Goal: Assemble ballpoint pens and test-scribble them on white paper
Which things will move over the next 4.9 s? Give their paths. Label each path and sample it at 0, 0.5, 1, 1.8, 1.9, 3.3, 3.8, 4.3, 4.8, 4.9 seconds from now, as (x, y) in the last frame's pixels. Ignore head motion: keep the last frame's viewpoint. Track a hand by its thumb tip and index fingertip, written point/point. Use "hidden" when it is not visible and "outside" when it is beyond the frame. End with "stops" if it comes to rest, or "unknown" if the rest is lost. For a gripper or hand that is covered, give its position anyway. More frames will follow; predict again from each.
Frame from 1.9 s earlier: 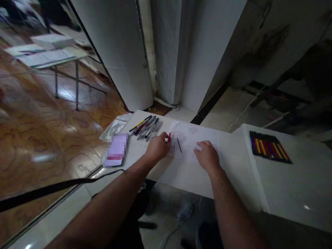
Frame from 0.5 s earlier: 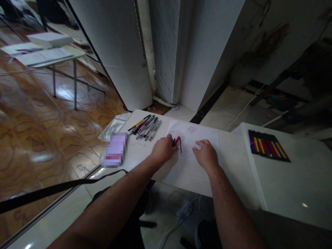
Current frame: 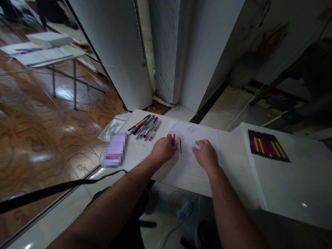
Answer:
red pen barrel: (174, 140) (175, 141) (176, 141) (174, 140) (174, 140) (171, 133) (170, 136) stops
thin ink refill: (181, 145) (181, 145) (181, 145) (181, 145) (181, 145) (177, 146) (182, 145) (185, 144) (186, 142) (186, 141)
left hand: (175, 144)/(171, 141) (176, 145)/(172, 141) (176, 148)/(172, 142) (173, 146)/(172, 146) (173, 146)/(173, 146) (169, 140)/(170, 137) stops
right hand: (194, 147)/(195, 142) (194, 147)/(195, 142) (194, 147)/(195, 142) (194, 147)/(195, 142) (194, 147)/(195, 142) (183, 151)/(179, 148) (185, 149)/(184, 148) (190, 148)/(188, 146) stops

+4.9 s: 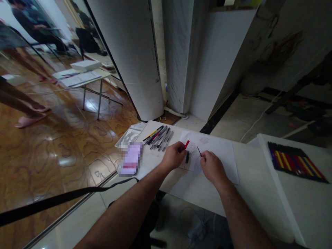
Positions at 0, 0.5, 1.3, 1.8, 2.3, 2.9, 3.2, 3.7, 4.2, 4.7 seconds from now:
red pen barrel: (186, 146) (186, 146) (190, 151) (191, 152) (192, 152) stops
thin ink refill: (200, 152) (201, 151) (211, 149) (214, 147) (210, 148) (205, 149) stops
left hand: (185, 151)/(185, 151) (185, 151)/(186, 151) (187, 155)/(187, 154) (186, 156)/(188, 154) (187, 156)/(189, 155) stops
right hand: (203, 158)/(200, 156) (204, 156)/(201, 156) (206, 150)/(209, 150) (211, 147)/(214, 148) (209, 148)/(211, 148) (207, 149)/(209, 149) (207, 148)/(209, 149) stops

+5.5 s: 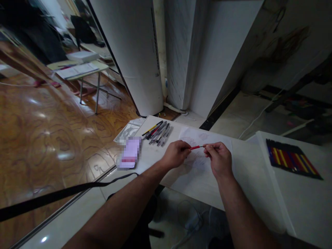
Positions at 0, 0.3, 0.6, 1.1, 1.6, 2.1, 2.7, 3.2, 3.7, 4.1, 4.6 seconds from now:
red pen barrel: (193, 148) (191, 150) (188, 146) (180, 141) (181, 142) (182, 143) stops
thin ink refill: (202, 146) (200, 148) (197, 141) (183, 132) (186, 133) (187, 134) (187, 135) (187, 134) (189, 135) stops
left hand: (189, 151)/(191, 150) (188, 153)/(190, 152) (186, 150)/(186, 150) (179, 146)/(178, 146) (180, 148)/(180, 147) stops
right hand: (207, 145)/(211, 147) (203, 146)/(206, 147) (202, 145)/(202, 142) (191, 156)/(186, 151) (189, 157)/(185, 150) (189, 157)/(185, 152) (186, 158)/(183, 151) (193, 154)/(190, 149) (194, 154)/(191, 151) (193, 154)/(190, 153) (198, 153)/(198, 152)

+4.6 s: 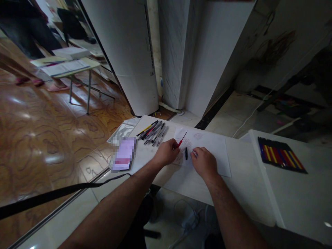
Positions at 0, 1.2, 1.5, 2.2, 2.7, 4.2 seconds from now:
thin ink refill: (184, 136) (187, 138) (188, 138) (190, 139) (190, 138) (194, 144)
right hand: (193, 153)/(193, 152) (197, 154)/(194, 149) (197, 153)/(195, 150) (202, 148)/(201, 147) (204, 146)/(202, 144) (206, 141)/(205, 143)

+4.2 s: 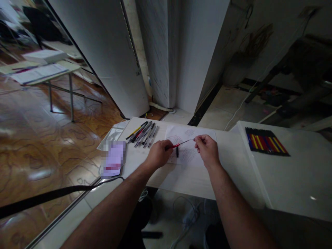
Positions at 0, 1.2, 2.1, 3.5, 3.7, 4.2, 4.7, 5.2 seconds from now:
black pen grip section: (177, 152) (177, 152) (177, 152) (186, 141) (185, 141) (185, 141) (189, 140) (199, 136)
thin ink refill: (185, 142) (184, 145) (181, 135) (184, 139) (184, 139) (184, 138) (184, 138) (187, 140)
right hand: (196, 137)/(196, 139) (187, 142)/(189, 143) (184, 148)/(181, 146) (186, 141)/(187, 140) (186, 142)/(186, 140) (184, 143)/(185, 142) (190, 140)/(191, 139) (201, 136)/(203, 134)

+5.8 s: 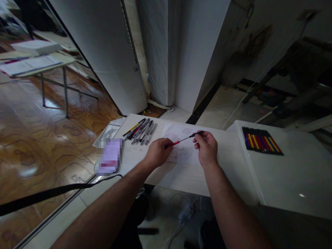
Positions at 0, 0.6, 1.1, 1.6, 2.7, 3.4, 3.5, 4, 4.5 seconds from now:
black pen grip section: (195, 135) (185, 139) (185, 139) (185, 140) stops
right hand: (196, 135)/(199, 133) (186, 140)/(188, 138) (185, 140)/(187, 138) (184, 142)/(186, 140) (186, 139)/(187, 137) (186, 139)/(188, 142) (185, 139)/(189, 143) (187, 139)/(186, 137) (186, 139)/(189, 143)

